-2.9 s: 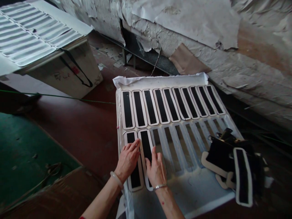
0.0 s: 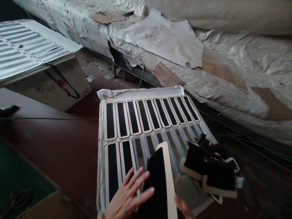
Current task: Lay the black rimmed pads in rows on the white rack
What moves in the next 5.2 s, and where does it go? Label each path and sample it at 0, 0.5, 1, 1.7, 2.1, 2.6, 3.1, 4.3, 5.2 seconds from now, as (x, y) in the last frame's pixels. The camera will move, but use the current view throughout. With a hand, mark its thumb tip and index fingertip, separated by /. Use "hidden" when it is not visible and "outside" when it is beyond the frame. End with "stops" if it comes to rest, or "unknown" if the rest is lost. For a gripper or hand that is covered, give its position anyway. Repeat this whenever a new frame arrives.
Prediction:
black pad with cream rim: (160, 182) (164, 199) (164, 179) (151, 156) (146, 156) (142, 157) (141, 156) (141, 157) (144, 163)
left hand: (135, 197)/(151, 184) (149, 201)/(150, 202) (144, 173)/(138, 161) (132, 181)/(139, 168) (131, 170)/(136, 160) (130, 165)/(135, 154) (130, 160)/(135, 149) (133, 158)/(135, 148) unknown
right hand: (176, 199)/(161, 186) (167, 190)/(169, 170) unknown

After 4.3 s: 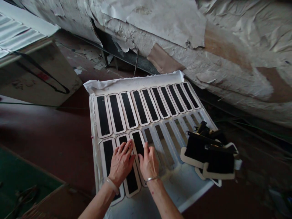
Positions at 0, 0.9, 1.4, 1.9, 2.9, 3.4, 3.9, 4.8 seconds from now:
black pad with cream rim: (140, 152) (144, 159) stops
black pad with cream rim: (219, 163) (219, 163) (219, 163) (230, 159) (190, 160) (171, 144) (159, 142) (154, 148)
right hand: (142, 154)/(146, 143) (201, 175)/(200, 160) (225, 181)/(221, 162) (246, 176)/(237, 167) (191, 170)/(203, 151) (169, 150)/(184, 139) (157, 149)/(166, 137) (154, 147)/(157, 138)

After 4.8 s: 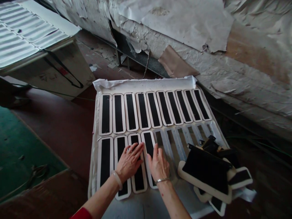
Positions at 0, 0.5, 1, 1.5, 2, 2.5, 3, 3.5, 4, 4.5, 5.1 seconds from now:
black pad with cream rim: (150, 155) (151, 158) (155, 160) stops
black pad with cream rim: (206, 172) (206, 172) (206, 172) (205, 170) (208, 170) (217, 169) (190, 163) (181, 163) (170, 159) stops
left hand: (140, 159)/(144, 146) (142, 158)/(145, 146) (144, 159)/(146, 146) (146, 164)/(148, 146) (147, 166)/(149, 146) (148, 166)/(148, 147) (148, 164)/(152, 149) (148, 163)/(151, 149) (154, 158)/(156, 147) (159, 155)/(158, 145) (156, 155)/(157, 143)
right hand: (151, 153)/(156, 145) (150, 153)/(155, 144) (151, 158)/(156, 145) (202, 189)/(204, 173) (219, 194)/(208, 179) (230, 183)/(223, 176) (193, 165)/(188, 162) (184, 165)/(179, 165) (170, 154)/(169, 154) (169, 153)/(169, 156) (171, 153)/(170, 157)

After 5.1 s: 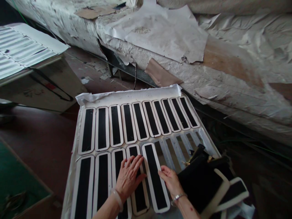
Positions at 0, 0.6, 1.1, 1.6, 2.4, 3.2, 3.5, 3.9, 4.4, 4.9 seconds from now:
black pad with cream rim: (155, 177) (154, 175) (152, 173) (154, 176) (151, 172) (150, 171) (150, 171) (149, 171) (152, 174) (152, 174)
left hand: (142, 173)/(143, 158) (140, 170)/(142, 157) (144, 169)/(143, 157) (142, 170)/(143, 156) (140, 170)/(142, 156) (138, 170)/(141, 155) (139, 170)/(142, 155) (140, 169)/(142, 155) (142, 170)/(143, 155) (145, 174)/(149, 162)
right hand: (156, 170)/(157, 174) (155, 166)/(156, 171) (156, 168)/(159, 177) (156, 167)/(159, 178) (151, 182)/(156, 163) (151, 186)/(157, 163) (151, 184)/(157, 162) (154, 177)/(156, 163) (153, 177)/(156, 164) (183, 193)/(180, 178)

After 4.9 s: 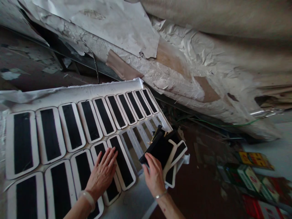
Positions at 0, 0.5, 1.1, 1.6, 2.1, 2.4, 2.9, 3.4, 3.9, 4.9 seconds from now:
black pad with cream rim: (161, 155) (159, 158) (163, 157) (151, 150) (149, 143) (148, 142) (147, 140) (141, 146) (133, 149) (132, 147)
left hand: (114, 165)/(118, 153) (120, 166)/(119, 152) (122, 167)/(127, 153) (126, 165)/(127, 155) (126, 165)/(127, 154) (126, 165)/(127, 153) (126, 165)/(127, 153) (126, 163)/(127, 153) (124, 159)/(125, 146) (125, 155)/(126, 144)
right hand: (147, 166)/(145, 155) (172, 166)/(160, 155) (174, 158)/(165, 160) (156, 159)/(152, 141) (148, 149)/(156, 134) (144, 149)/(154, 136) (144, 146)/(153, 134) (138, 154)/(145, 142) (132, 155)/(137, 141) (131, 153)/(134, 142)

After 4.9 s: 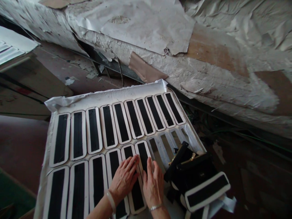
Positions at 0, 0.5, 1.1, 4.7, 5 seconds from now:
right hand: (145, 170)/(149, 158) (146, 170)/(148, 158) (155, 176)/(153, 163) unknown

